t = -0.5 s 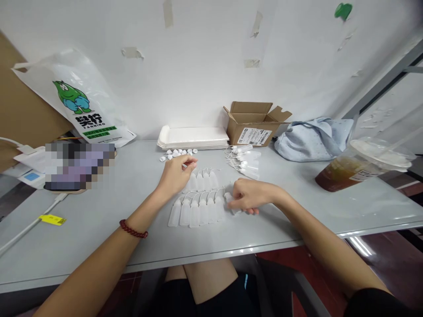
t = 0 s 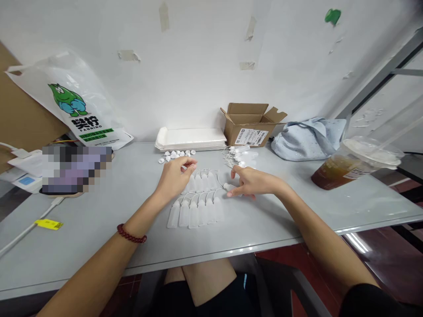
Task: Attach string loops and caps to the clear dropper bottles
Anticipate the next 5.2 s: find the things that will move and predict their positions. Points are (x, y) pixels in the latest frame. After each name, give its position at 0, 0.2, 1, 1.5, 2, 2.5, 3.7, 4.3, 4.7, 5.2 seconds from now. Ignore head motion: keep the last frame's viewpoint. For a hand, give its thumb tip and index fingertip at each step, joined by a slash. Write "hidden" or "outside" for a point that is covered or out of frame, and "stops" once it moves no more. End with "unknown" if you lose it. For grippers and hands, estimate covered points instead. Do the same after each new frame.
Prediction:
clear dropper bottle: (231, 189) (231, 188) (233, 173) (218, 176) (219, 175) (221, 175) (216, 172) stops
small white cap: (194, 166) (195, 165) (197, 167) (206, 172) (210, 172) (212, 171) (207, 172) (208, 171) (209, 171) (210, 174)
left hand: (196, 166)/(199, 165) (196, 166)/(200, 165) (202, 167)/(200, 165) (209, 173)/(212, 170) (213, 173)/(212, 173) (213, 170)/(214, 170) (212, 173)/(205, 170) (210, 171)/(209, 178) (210, 172)/(211, 173) (212, 173)/(208, 187)
right hand: (228, 197)/(231, 183) (230, 196)/(228, 182) (233, 176)/(227, 171) (222, 180)/(215, 175) (221, 170)/(216, 169) (221, 169)/(216, 168) (218, 172)/(220, 174) (222, 169)/(223, 173) (224, 164)/(225, 173) (225, 165)/(225, 172)

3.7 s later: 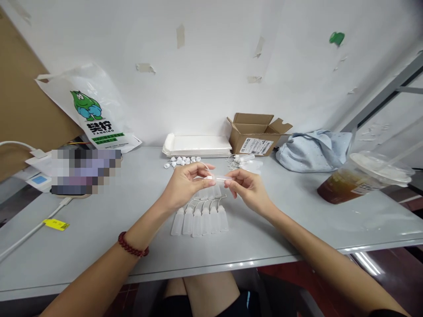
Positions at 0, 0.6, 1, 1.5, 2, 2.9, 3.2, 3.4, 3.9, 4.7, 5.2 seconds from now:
clear dropper bottle: (221, 180) (223, 178) (223, 179) (224, 179) (225, 177) (252, 158) (250, 159) (250, 159) hidden hidden hidden
small white cap: (167, 166) (167, 166) (167, 166) (167, 166) (167, 166) (168, 164) (168, 165) (168, 158) (200, 170) (210, 170) (215, 170)
left hand: (218, 181)/(211, 177) (216, 179)/(214, 185) (217, 180)/(217, 181) (218, 180)/(213, 194) (217, 181)/(216, 183) (171, 167)/(173, 165) (168, 167)/(171, 165) (171, 160)/(172, 156) (203, 171)/(201, 165) (209, 170)/(205, 166) (216, 173)/(211, 163)
right hand: (224, 180)/(225, 181) (228, 177)/(228, 181) (230, 173)/(230, 181) (231, 173)/(230, 180) (232, 170)/(237, 179) (256, 159)/(256, 156) (256, 160)/(255, 159) (257, 157)/(256, 155) (222, 193)/(215, 193) (217, 196)/(214, 198) (224, 192)/(226, 190)

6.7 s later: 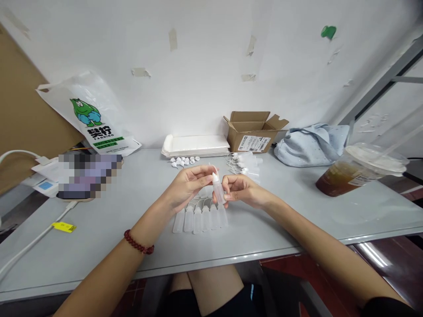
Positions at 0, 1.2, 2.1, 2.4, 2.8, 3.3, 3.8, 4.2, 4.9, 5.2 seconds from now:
clear dropper bottle: (219, 190) (219, 188) (218, 184) (219, 185) (218, 181) (224, 182) stops
left hand: (215, 176)/(219, 172) (215, 175)/(215, 176) (213, 175)/(212, 163) (214, 176)/(213, 174) (216, 175)/(207, 189) (221, 180)/(211, 190) (220, 177)/(216, 180) (221, 176)/(211, 190) (224, 184)/(217, 184) (217, 173)/(214, 190)
right hand: (224, 199)/(230, 195) (225, 192)/(226, 188) (222, 183)/(217, 184) (221, 183)/(215, 185) (221, 176)/(220, 183) (225, 168)/(223, 180) (228, 165)/(226, 178) (225, 170)/(225, 177) stops

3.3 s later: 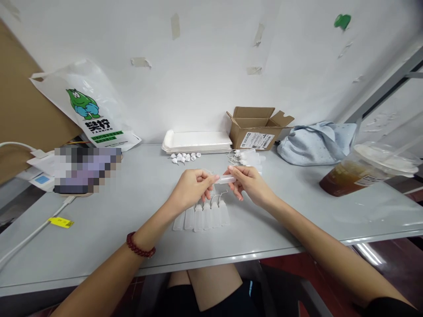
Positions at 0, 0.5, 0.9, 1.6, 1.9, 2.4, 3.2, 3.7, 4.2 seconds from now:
clear dropper bottle: (225, 180) (228, 176) (226, 179) (228, 179) (226, 178) (227, 175) (226, 171) stops
left hand: (224, 178)/(213, 188) (223, 175)/(218, 177) (224, 174)/(213, 188) (226, 182)/(219, 181) (219, 171)/(216, 187) (221, 173)/(220, 181) (222, 175)/(221, 185) (221, 173)/(217, 184) (219, 172)/(217, 190)
right hand: (227, 166)/(225, 178) (231, 163)/(228, 176) (228, 167)/(227, 175) (228, 166)/(228, 174) (229, 165)/(230, 174) (230, 163)/(232, 172) (233, 169)/(231, 173) (232, 167)/(233, 178) (231, 168)/(231, 177)

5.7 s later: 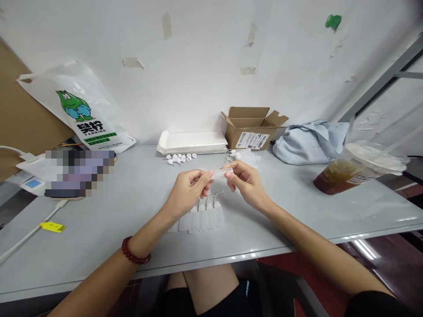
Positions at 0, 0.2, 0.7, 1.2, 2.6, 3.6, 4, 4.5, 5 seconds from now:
clear dropper bottle: (221, 174) (221, 175) (254, 146) (247, 158) hidden hidden hidden hidden hidden
clear dropper bottle: (218, 215) (218, 215) (218, 215) (218, 215) (228, 181) (216, 186) (221, 185) (222, 187) (224, 181)
small white cap: hidden hidden (167, 160) hidden (208, 179) (211, 179) (215, 178) (216, 186) (216, 181)
left hand: (215, 171)/(211, 187) (218, 176)/(215, 186) (172, 161)/(174, 161) (171, 169)/(175, 167) (213, 182)/(208, 175) (214, 179)/(212, 177) (218, 177)/(220, 187) (217, 179)/(212, 200) (218, 184)/(223, 182)
right hand: (224, 171)/(224, 174) (226, 169)/(227, 175) (259, 144)/(261, 146) (249, 163)/(253, 163) (222, 182)/(229, 185) (214, 189)/(222, 190) (222, 185)/(224, 188) (220, 191)/(226, 191) (222, 185)/(224, 187)

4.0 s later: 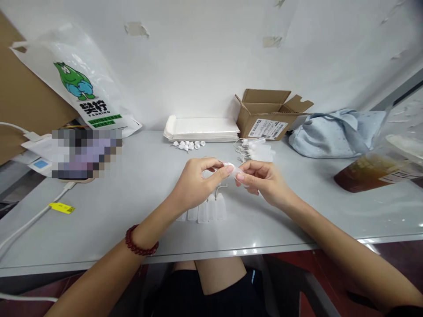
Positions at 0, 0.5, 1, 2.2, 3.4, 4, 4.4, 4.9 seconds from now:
clear dropper bottle: (238, 174) (238, 177) (239, 171) (237, 173) (238, 169) (238, 170) (242, 164) (264, 145)
left hand: (233, 165)/(234, 177) (231, 168)/(224, 191) (231, 174)/(237, 172) (229, 176)/(233, 174) (235, 169)/(231, 184) (234, 172)/(226, 189) (229, 169)/(229, 167) (174, 148)/(177, 150)
right hand: (237, 175)/(238, 178) (234, 181)/(239, 181) (237, 175)/(236, 177) (238, 165)/(240, 182) (242, 163)/(238, 169) (242, 163)/(243, 179) (251, 155)/(246, 164) (269, 149)/(265, 144)

